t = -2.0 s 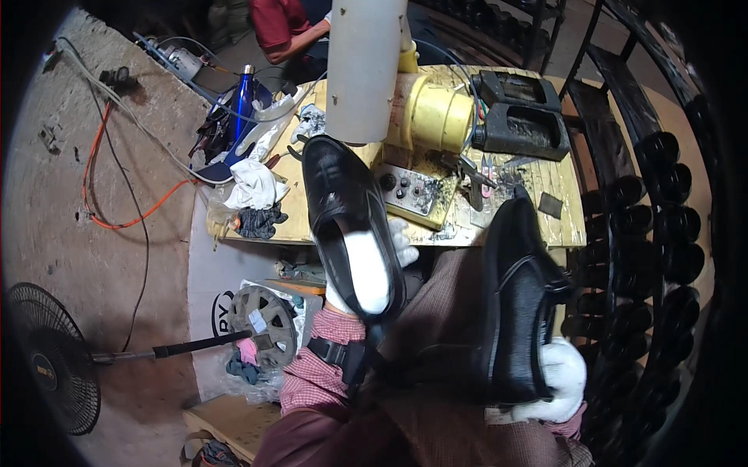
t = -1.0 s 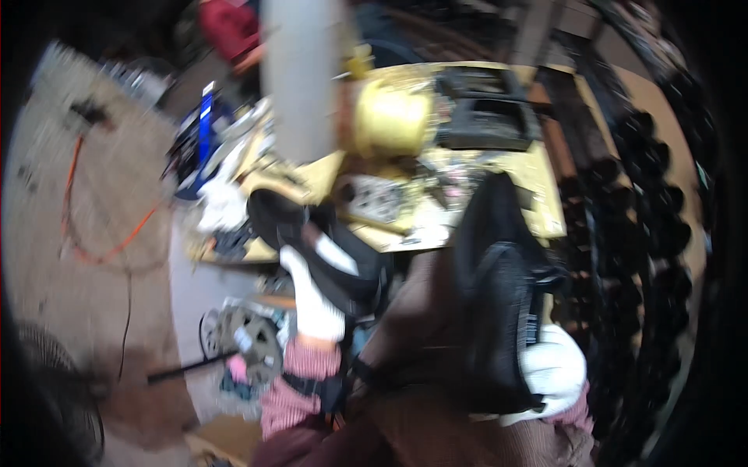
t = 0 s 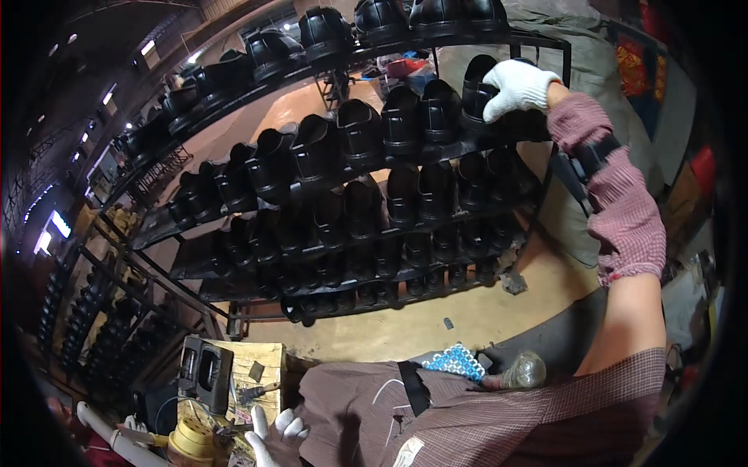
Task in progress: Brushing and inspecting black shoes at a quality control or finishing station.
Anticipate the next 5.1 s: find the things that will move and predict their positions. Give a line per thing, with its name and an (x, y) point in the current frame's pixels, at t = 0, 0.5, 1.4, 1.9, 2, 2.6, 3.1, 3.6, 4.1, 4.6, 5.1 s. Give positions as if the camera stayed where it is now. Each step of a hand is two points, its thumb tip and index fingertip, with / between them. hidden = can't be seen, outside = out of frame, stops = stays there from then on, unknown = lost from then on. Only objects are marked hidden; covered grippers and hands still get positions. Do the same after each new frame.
black leather loafer: (479, 93) (438, 113) stops
black leather loafer: (522, 114) (492, 99) stops
black leather loafer: (436, 16) (436, 21) (426, 27) (280, 458) outside outside outside outside outside outside (261, 430)
black leather loafer: (483, 14) (485, 10) (490, 2) (260, 415) (263, 428) (309, 447) (323, 440) (333, 435) (329, 436) (322, 409) (275, 460)
left hand: (261, 439)/(269, 422) (223, 420)/(226, 391) (254, 427)/(264, 397) outside/(272, 435) outside/(282, 451) outside outside outside outside outside outside/(282, 451)
right hand: (494, 116)/(495, 99) outside (398, 14)/outside (353, 445)/(333, 450) (352, 458)/(332, 465) (330, 424)/(304, 407) (348, 416)/(319, 409) (351, 412)/(324, 408) (346, 413)/(323, 410) (351, 393)/(338, 391) (310, 446)/(281, 436)

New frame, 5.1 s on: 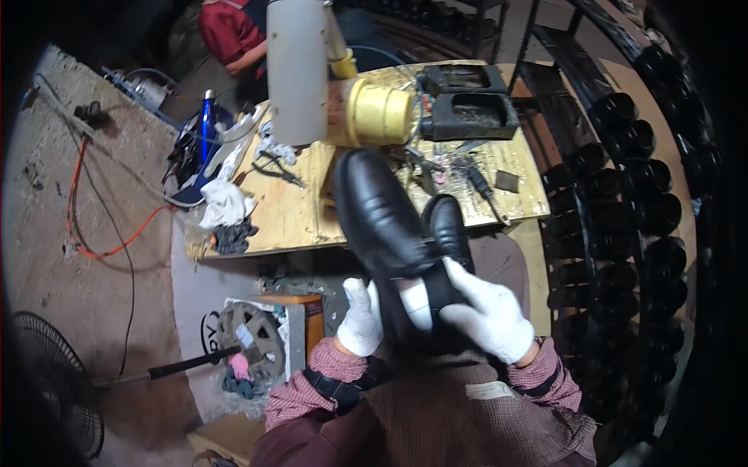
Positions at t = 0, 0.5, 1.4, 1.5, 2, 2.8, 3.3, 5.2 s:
black leather loafer: (448, 231) (448, 273) (446, 275) (447, 275) (500, 250) hidden hidden hidden
black leather loafer: (395, 248) (334, 203) (306, 224) (310, 239) (399, 230) hidden hidden hidden
left hand: (347, 281)/(411, 252) (293, 216)/(342, 190) (312, 224)/(344, 213) (315, 231)/(348, 229) (372, 254)/(413, 244) (593, 218)/(607, 207) (499, 217)/(535, 196) (266, 212)/(301, 177)
right hand: (447, 313)/(447, 262) (449, 364)/(446, 321) (450, 363)/(451, 335) (450, 363)/(454, 338) (485, 399)/(489, 365) unknown

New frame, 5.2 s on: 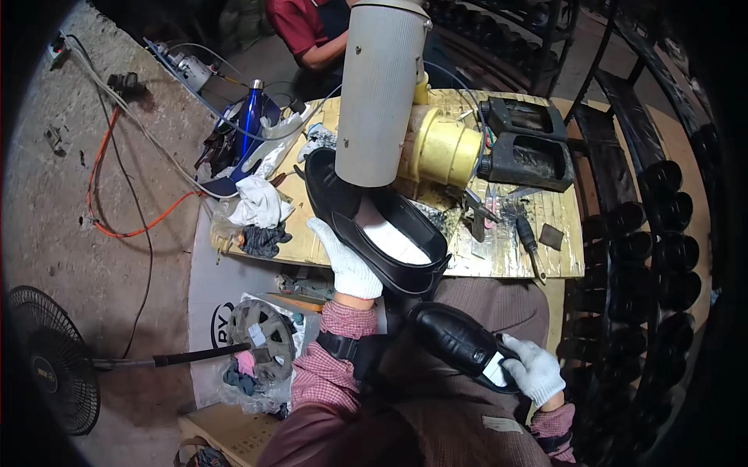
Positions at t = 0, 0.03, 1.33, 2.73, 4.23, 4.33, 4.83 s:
black leather loafer: (376, 224) (376, 222) (454, 315) (505, 307) stops
black leather loafer: (462, 344) (461, 344) (534, 312) (413, 322) (428, 319) (434, 316) (452, 313)
small black-headed brush: (528, 242) (528, 242) (528, 242) (528, 242) (528, 242) (529, 230) (551, 124)
left hand: (308, 221)/(351, 190) (306, 220)/(349, 186) (410, 285)/(435, 281) (368, 322)/(446, 321) (456, 337)/(466, 340) (460, 335)/(471, 339) (460, 333)/(477, 338)
right hand: (508, 364)/(509, 339) (508, 364)/(509, 339) (542, 373)/(545, 352) (551, 226)/(551, 206) (540, 254)/(541, 228) (530, 263)/(534, 232) (555, 143)/(555, 128)

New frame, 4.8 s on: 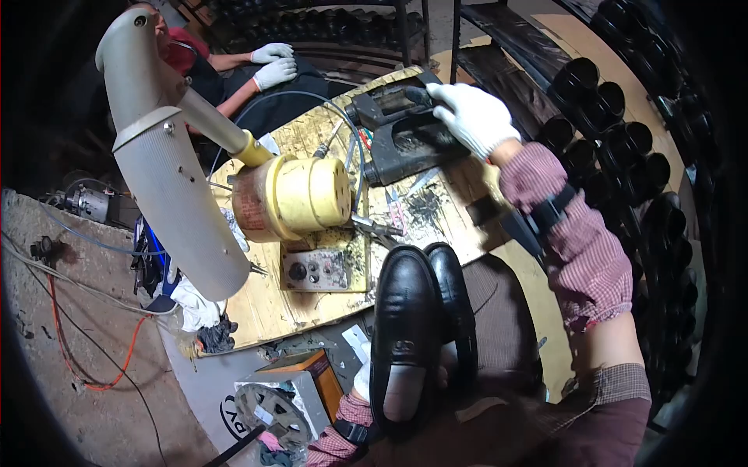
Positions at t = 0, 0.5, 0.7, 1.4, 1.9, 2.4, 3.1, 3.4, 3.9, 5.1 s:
black leather loafer: (406, 339) (407, 336) (408, 343) (409, 365) (410, 364) (345, 345) (400, 382) (406, 386) (403, 384) (401, 377)
small black-headed brush: (423, 97) (413, 91) (446, 290) (457, 368) (461, 328) (449, 223) stops
left hand: (421, 355)/(443, 349) (390, 348)/(424, 346) (402, 349)/(441, 349) (410, 362)/(445, 355) (417, 358)/(447, 354) (366, 351)/(391, 341) (373, 392)/(414, 386) (382, 382)/(422, 374) (387, 393)/(425, 384) (407, 353)/(429, 350)
right hand: (439, 113)/(434, 96) (451, 101)/(439, 79) (492, 282)/(470, 251) (502, 344)/(483, 314) (503, 335)/(483, 306) (467, 211)/(458, 185) (444, 380)/(424, 378) (441, 383)/(425, 374) (466, 354)/(448, 344) (434, 373)/(403, 376)

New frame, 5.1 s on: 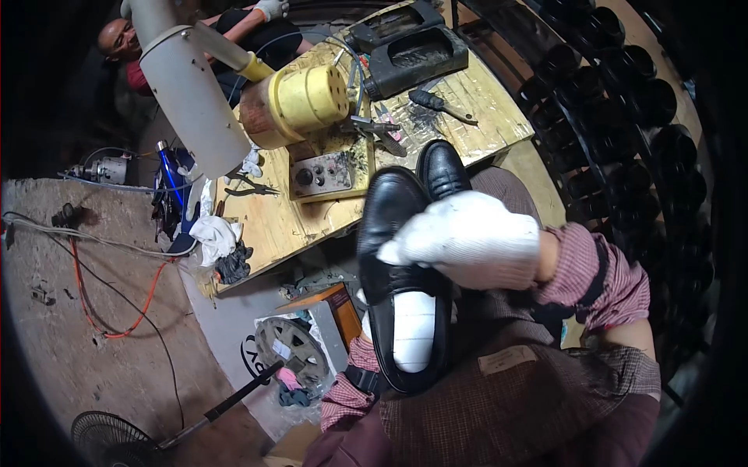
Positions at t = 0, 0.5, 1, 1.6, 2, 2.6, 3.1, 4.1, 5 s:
black leather loafer: (404, 278) (411, 278) (398, 277) (411, 255) (401, 261) (426, 278) (416, 272) (353, 239) (416, 279)
small black-headed brush: (439, 105) (439, 105) (439, 105) (444, 106) (418, 215) (471, 250) (471, 237) (436, 115) (404, 135)
left hand: (409, 249)/(433, 249) (419, 263)/(447, 269) (430, 276)/(446, 273) (438, 273)/(452, 273) (415, 259)/(446, 268) (409, 268)/(460, 276) (428, 270)/(455, 271) (371, 238)/(403, 230) (406, 279)/(416, 260)
right hand: (432, 255)/(397, 255) (458, 253)/(427, 243) (468, 164)/(441, 147) (462, 115)/(457, 100) (470, 218)/(459, 204) (508, 273)/(512, 243) (503, 259)/(500, 243) (463, 124)/(457, 96) (449, 267)/(443, 251)

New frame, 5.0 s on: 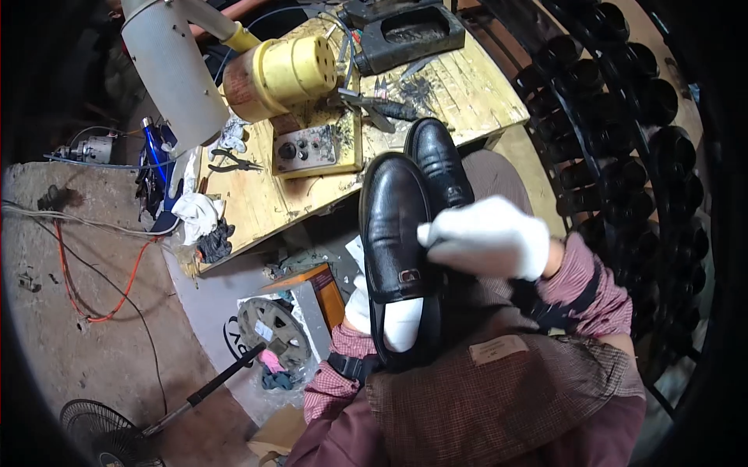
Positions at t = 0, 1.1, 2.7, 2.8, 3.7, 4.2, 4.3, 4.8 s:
black leather loafer: (400, 259) (382, 258) (382, 240) (386, 240) (375, 251) (366, 248) (372, 252) (314, 225)
small black-headed brush: (392, 110) (392, 110) (416, 167) (422, 172) (434, 226) (391, 231) (425, 238) (437, 91)
left hand: (389, 259)/(400, 240) (388, 264)/(414, 257) (396, 238)/(424, 233) (396, 241)/(424, 236) (367, 246)/(415, 238) (361, 240)/(415, 237) (362, 244)/(411, 241) (278, 254)/(339, 207)
right hand: (432, 246)/(427, 228) (446, 252)/(427, 237) (450, 209)/(435, 187) (453, 198)/(438, 174) (476, 235)/(447, 193) (446, 240)/(404, 192) (476, 241)/(425, 194) (457, 108)/(445, 75)

